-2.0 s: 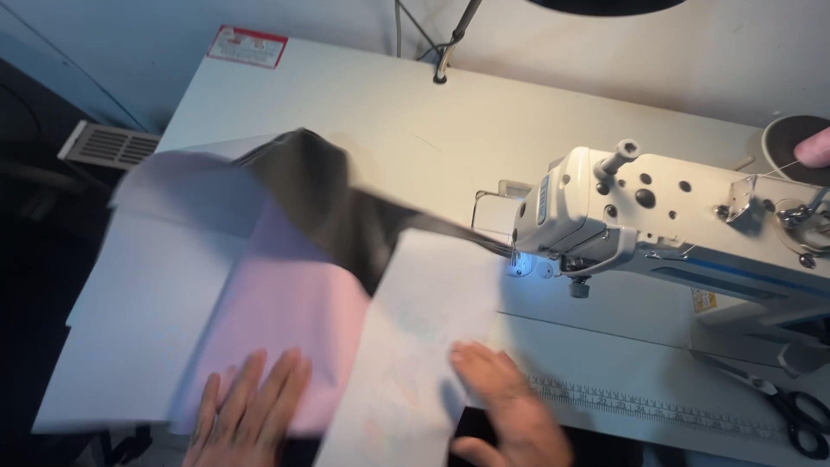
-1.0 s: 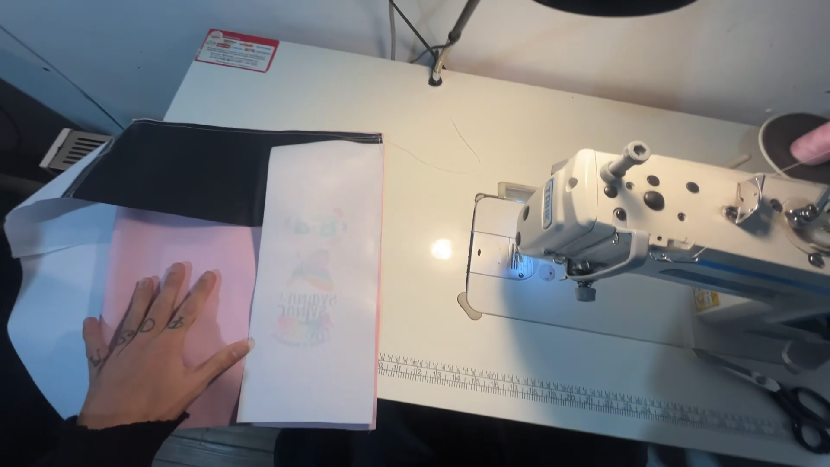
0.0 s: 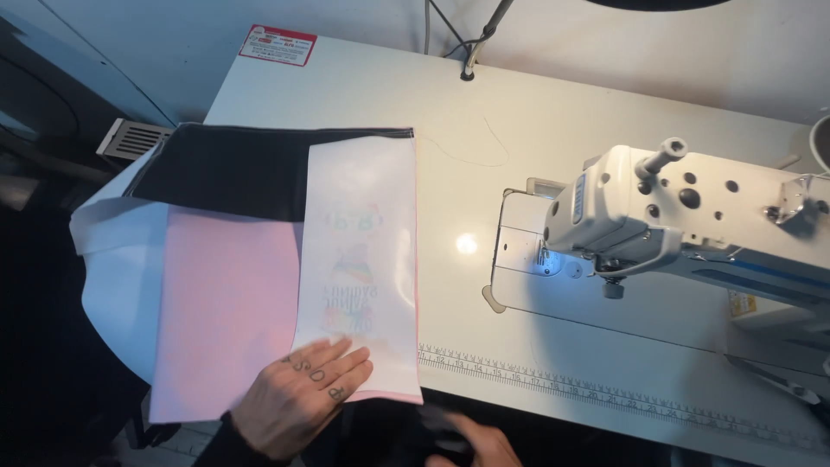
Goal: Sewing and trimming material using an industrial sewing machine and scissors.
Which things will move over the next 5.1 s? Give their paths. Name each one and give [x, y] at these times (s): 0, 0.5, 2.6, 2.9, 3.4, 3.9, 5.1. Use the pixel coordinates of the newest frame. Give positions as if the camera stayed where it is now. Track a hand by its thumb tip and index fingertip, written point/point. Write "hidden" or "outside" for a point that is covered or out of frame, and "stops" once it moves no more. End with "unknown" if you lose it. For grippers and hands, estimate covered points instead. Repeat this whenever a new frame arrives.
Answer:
pink, black and white fabric piece with printed panel: [259, 266] [267, 314] [302, 355] [295, 355] [296, 354] [305, 349] [308, 344]
black-handled scissors: [801, 392] [801, 392] [801, 392] outside outside [479, 443] [479, 444]
left hand: [349, 402]/[369, 372] [383, 445]/[339, 420] [415, 362]/[416, 307] [405, 338]/[407, 317] [403, 334]/[407, 317] [402, 329]/[406, 324] [405, 340]/[404, 328]
right hand: [429, 450]/[430, 416] [428, 425]/[426, 436] unknown

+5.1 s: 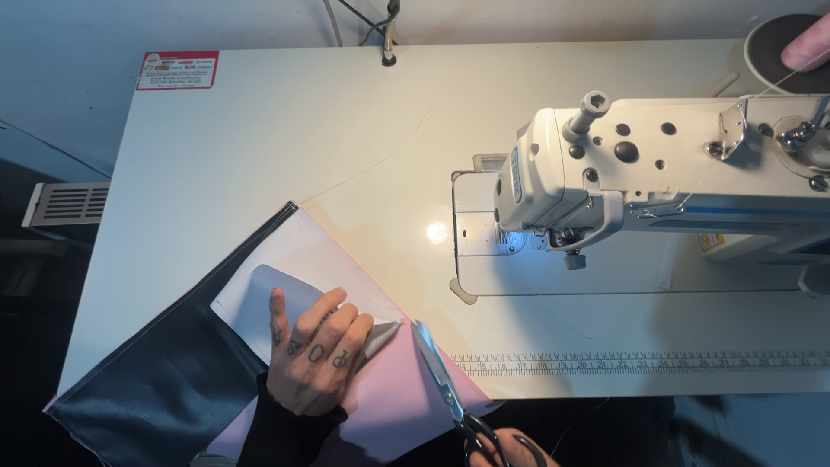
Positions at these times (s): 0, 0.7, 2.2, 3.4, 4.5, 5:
pink, black and white fabric piece with printed panel: [266, 361] [254, 368] [257, 374] [283, 371] [300, 363] [353, 335]
black-handled scissors: [460, 415] [662, 283] stops
left hand: [369, 331]/[366, 318] [392, 340]/[373, 312] [396, 330]/[385, 338] [140, 160]/[127, 128] [398, 285]/[389, 272] [469, 254]/[462, 240]
right hand: [502, 434]/[496, 465] [589, 353]/[559, 322] [436, 350]/[420, 342] [404, 346]/[406, 333] [409, 294]/[415, 295] [487, 305]/[487, 278]

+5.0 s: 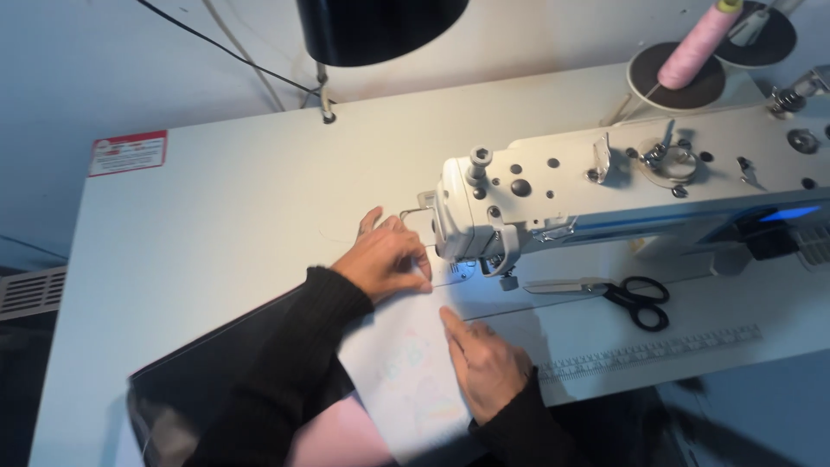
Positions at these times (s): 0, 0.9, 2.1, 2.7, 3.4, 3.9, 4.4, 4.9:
pink, black and white fabric piece with printed panel: [324, 383] [311, 345] [306, 345] [302, 343] [306, 344] [313, 348] stops
left hand: [425, 291]/[418, 278] [441, 241]/[444, 211] [438, 240]/[450, 205] [439, 237]/[455, 201] [436, 241]/[451, 205] [444, 248]/[456, 206] [445, 274]/[447, 244] [443, 272]/[444, 246]
right hand: [447, 336]/[444, 311] [454, 305]/[461, 279] [450, 311]/[456, 284] [448, 312]/[458, 286] [447, 312]/[457, 286] [482, 386]/[487, 355] [490, 423]/[487, 434] [484, 420]/[477, 424]

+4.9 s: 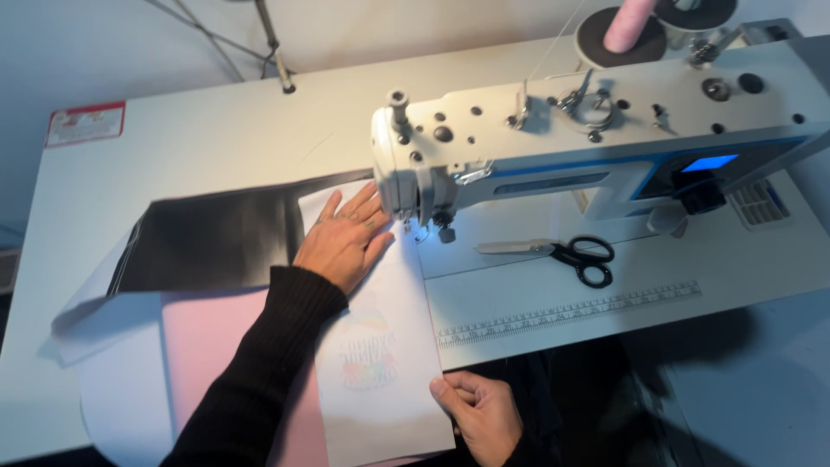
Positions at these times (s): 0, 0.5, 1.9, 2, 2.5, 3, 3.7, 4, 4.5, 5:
pink, black and white fabric piece with printed panel: [266, 318] [263, 334] [259, 350] [257, 348] [262, 337] [266, 319] [269, 286] [268, 276] [259, 269] [256, 266]
left hand: [390, 242]/[392, 217] [387, 245]/[395, 215] [379, 242]/[393, 218] [379, 240]/[392, 220] [380, 232]/[384, 220] [378, 185]/[370, 163] [385, 154]/[375, 147] [385, 150]/[375, 143] [377, 142]/[365, 135] [370, 137]/[358, 130]
right hand: [436, 387]/[431, 393] [445, 389]/[440, 396] [447, 401]/[443, 403] [447, 399]/[443, 401] [445, 385]/[440, 390] [454, 407]/[454, 419] [450, 382]/[445, 396] [447, 386]/[457, 414] [412, 411]/[424, 348] [414, 398]/[428, 340]

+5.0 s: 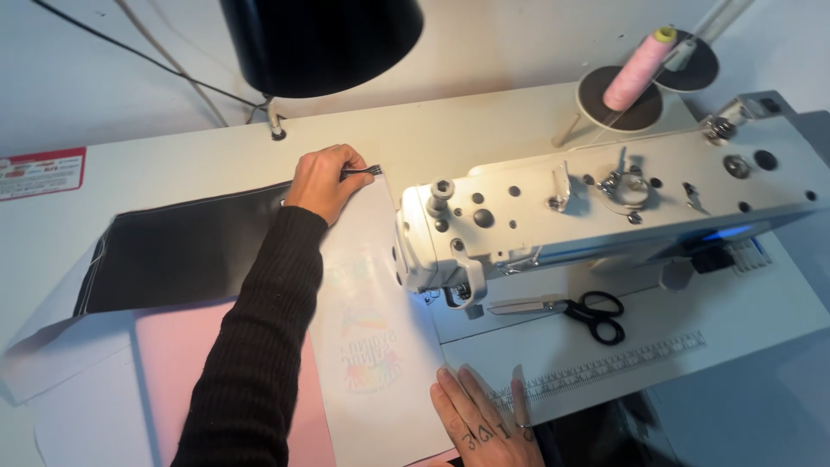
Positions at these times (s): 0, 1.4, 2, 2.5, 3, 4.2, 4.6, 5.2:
pink, black and white fabric piece with printed panel: [253, 327] [243, 358] [234, 392] [236, 368] [241, 339] [228, 279] [228, 266] [225, 253]
left hand: [368, 180]/[356, 172] [402, 322]/[398, 279] [379, 280]/[392, 260] [390, 275]/[404, 230] [396, 252]/[411, 218] [389, 231]/[386, 211] [389, 214]/[393, 194] [344, 238]/[344, 191]
right hand: [430, 453]/[440, 390] [455, 446]/[463, 388] [466, 466]/[464, 409] [397, 449]/[422, 360] [380, 447]/[423, 350] [419, 404]/[418, 356] [414, 388]/[420, 353] unknown

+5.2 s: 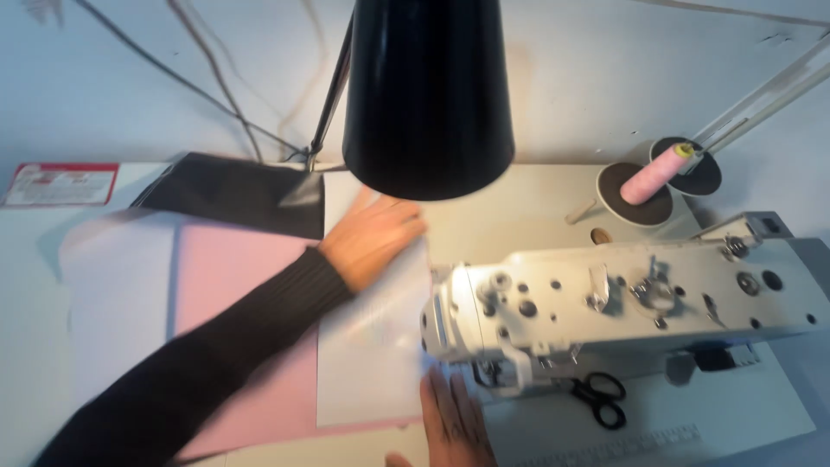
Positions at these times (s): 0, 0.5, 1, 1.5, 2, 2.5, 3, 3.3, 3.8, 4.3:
pink, black and white fabric piece with printed panel: [253, 288] [260, 324] [248, 329] [250, 307] [247, 322] [245, 316] [235, 319] stops
left hand: [373, 288]/[378, 240] [314, 379]/[312, 324] [379, 422]/[384, 366] [416, 454]/[408, 399] [415, 441]/[415, 395] [406, 438]/[417, 384] [404, 433]/[410, 381] [406, 427]/[408, 379] [408, 425]/[404, 380] [360, 432]/[380, 385]

